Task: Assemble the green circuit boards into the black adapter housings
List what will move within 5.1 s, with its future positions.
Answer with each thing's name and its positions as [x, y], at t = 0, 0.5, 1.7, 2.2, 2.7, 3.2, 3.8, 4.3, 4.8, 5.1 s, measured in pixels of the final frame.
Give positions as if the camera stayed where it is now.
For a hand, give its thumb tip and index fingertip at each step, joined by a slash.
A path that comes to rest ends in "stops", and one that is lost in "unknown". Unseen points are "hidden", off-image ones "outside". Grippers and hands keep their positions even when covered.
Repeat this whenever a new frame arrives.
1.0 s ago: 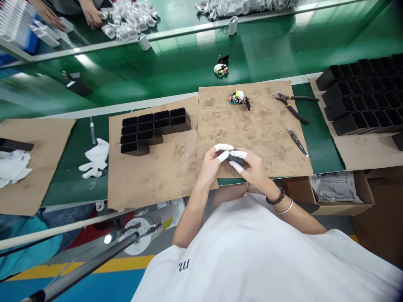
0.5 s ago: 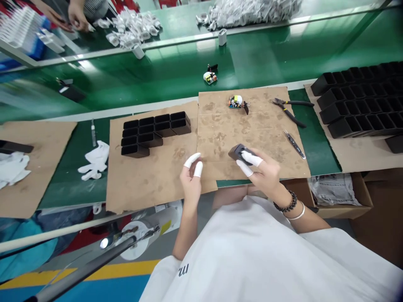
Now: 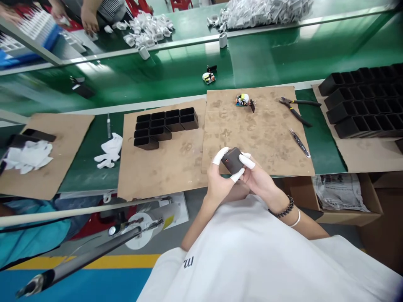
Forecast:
black adapter housing with board inside: [233, 160] [228, 164] [234, 68] [218, 61] stops
black adapter housing: [145, 143] [145, 143] [145, 143] [145, 143] [145, 143] [144, 142] [217, 156] [233, 165] [229, 168] [228, 169]
green circuit board with black plug cover: [209, 77] [209, 77] [209, 77] [209, 77] [139, 71] [256, 141] [264, 140] [252, 162] [243, 167] [240, 168]
left hand: [240, 170]/[226, 149] [243, 170]/[227, 152] [210, 157]/[205, 147] [181, 164]/[182, 158] [181, 165]/[183, 159] [156, 141]/[128, 137] [225, 164]/[214, 145] [242, 177]/[234, 147] [237, 177]/[232, 148] [238, 178]/[232, 148]
right hand: [237, 156]/[239, 155] [240, 157]/[233, 160] [242, 82]/[248, 75] [184, 73]/[191, 68] [163, 86]/[168, 83] [261, 144]/[254, 140] [264, 148]/[262, 141] [254, 187]/[256, 155] [246, 186]/[241, 161] [242, 185]/[239, 161]

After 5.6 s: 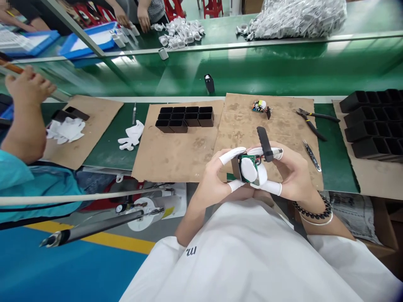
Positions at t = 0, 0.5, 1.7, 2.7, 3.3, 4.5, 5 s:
black adapter housing: [238, 168] [237, 168] [238, 169] [238, 170] [238, 172] [242, 175] [248, 187]
green circuit board with black plug cover: [249, 169] [248, 170] [257, 175] [250, 173] [250, 174] [254, 176] [248, 180]
left hand: [245, 179]/[246, 149] [244, 180]/[246, 150] [248, 183]/[246, 152] [246, 182]/[247, 154] [246, 182]/[245, 155] [252, 191]/[247, 161] [244, 211]/[255, 175]
right hand: [247, 187]/[249, 158] [248, 185]/[250, 163] [258, 188]/[260, 174] [251, 184]/[252, 165] [251, 185]/[246, 169] [253, 186]/[249, 167] [265, 175]/[264, 150]

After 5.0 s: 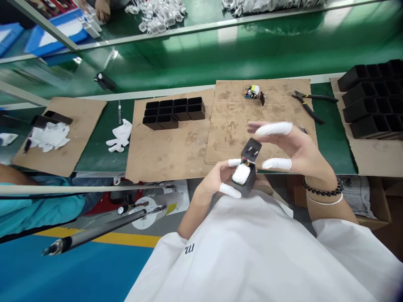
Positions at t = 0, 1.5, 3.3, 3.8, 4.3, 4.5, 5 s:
black adapter housing: [243, 179] [239, 142] [253, 132] [260, 135] [264, 139] [265, 144] [244, 153]
green circuit board with black plug cover: [242, 172] hidden hidden hidden hidden hidden [252, 154]
left hand: [241, 204]/[250, 166] [244, 155]/[238, 140] [234, 141]/[230, 131] unknown
right hand: [259, 166]/[256, 139] [245, 146]/[242, 147] [249, 146]/[245, 143] [261, 140]/[254, 140] [256, 152]/[265, 150] [245, 163]/[262, 151] [252, 145]/[247, 150]

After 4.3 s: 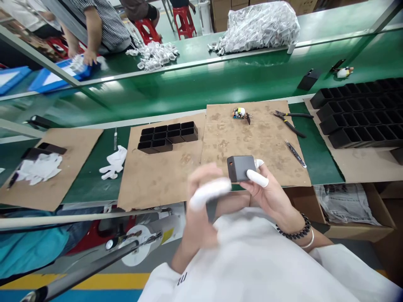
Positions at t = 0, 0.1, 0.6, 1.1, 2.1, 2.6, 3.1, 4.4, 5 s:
black adapter housing: [241, 168] [239, 176] [229, 178] [223, 182] [147, 114] stops
green circuit board with black plug cover: hidden hidden [235, 180] [225, 181] [143, 110] stops
black adapter housing: [162, 146] [162, 146] [162, 146] [162, 146] [162, 146] [162, 146] [162, 146] [227, 168] [229, 177]
green circuit board with black plug cover: [343, 73] [343, 73] [343, 73] [343, 73] [343, 73] [289, 69] [272, 118] [263, 161] [240, 175]
left hand: [245, 199]/[226, 166] [251, 190]/[231, 158] [222, 166]/[228, 176] [228, 168]/[234, 187] [207, 169]/[218, 171] [207, 173]/[217, 171] [210, 171]/[201, 160] [233, 173]/[220, 152] [246, 187]/[240, 159]
right hand: [244, 172]/[253, 168] [234, 184]/[251, 170] [241, 165]/[238, 169] [240, 185]/[235, 181] [244, 73]/[243, 63] [283, 81]/[288, 77] [278, 124]/[273, 115] [265, 167]/[257, 160] [239, 191]/[243, 170]

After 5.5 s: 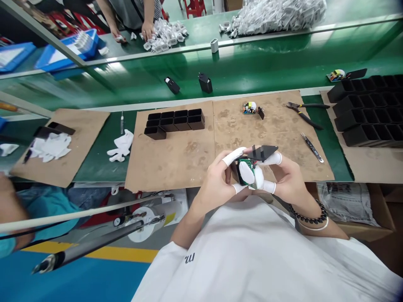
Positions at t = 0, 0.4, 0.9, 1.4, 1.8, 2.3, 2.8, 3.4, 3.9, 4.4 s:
black adapter housing: [237, 171] [238, 171] [236, 169] [235, 178] [245, 187] [243, 171] [245, 160] [244, 160] [239, 155] [243, 150]
green circuit board with black plug cover: [247, 172] [247, 171] [245, 170] [241, 176] [246, 185] [250, 171] hidden hidden hidden hidden
left hand: [245, 180]/[246, 150] [249, 183]/[248, 150] [245, 180]/[247, 151] [250, 184]/[245, 155] [253, 209]/[257, 177] [247, 180]/[251, 163] [246, 170]/[245, 152] [248, 168]/[244, 150] [224, 168]/[220, 153] [207, 163]/[204, 156]
right hand: [247, 187]/[252, 166] [248, 187]/[254, 166] [242, 186]/[249, 167] [245, 191]/[240, 167] [256, 172]/[251, 162] [257, 166]/[257, 162] [252, 160]/[249, 162] [251, 157]/[248, 156] [242, 164]/[238, 157] [245, 156]/[242, 154]

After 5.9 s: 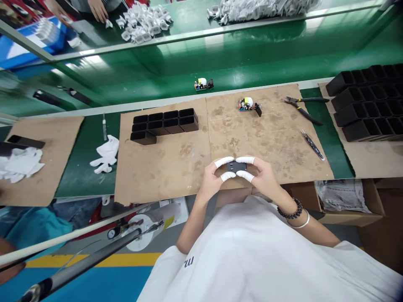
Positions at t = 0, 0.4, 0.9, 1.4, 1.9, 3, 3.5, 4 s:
black adapter housing: [236, 167] [236, 168] [235, 168] [240, 160] [237, 170] [220, 175] [219, 153] [268, 76]
green circuit board with black plug cover: hidden hidden hidden hidden hidden [224, 176] [231, 151] hidden
left hand: [236, 172]/[234, 160] [239, 176]/[234, 161] [235, 174]/[234, 163] [218, 172]/[212, 155] [246, 179]/[230, 158] [207, 162]/[223, 171] [207, 156]/[217, 157] unknown
right hand: [238, 171]/[235, 161] [239, 171]/[234, 162] [238, 172]/[234, 164] [241, 167]/[236, 162] [240, 162]/[235, 164] [242, 186]/[237, 176] [230, 162]/[223, 142] [269, 74]/[275, 68]

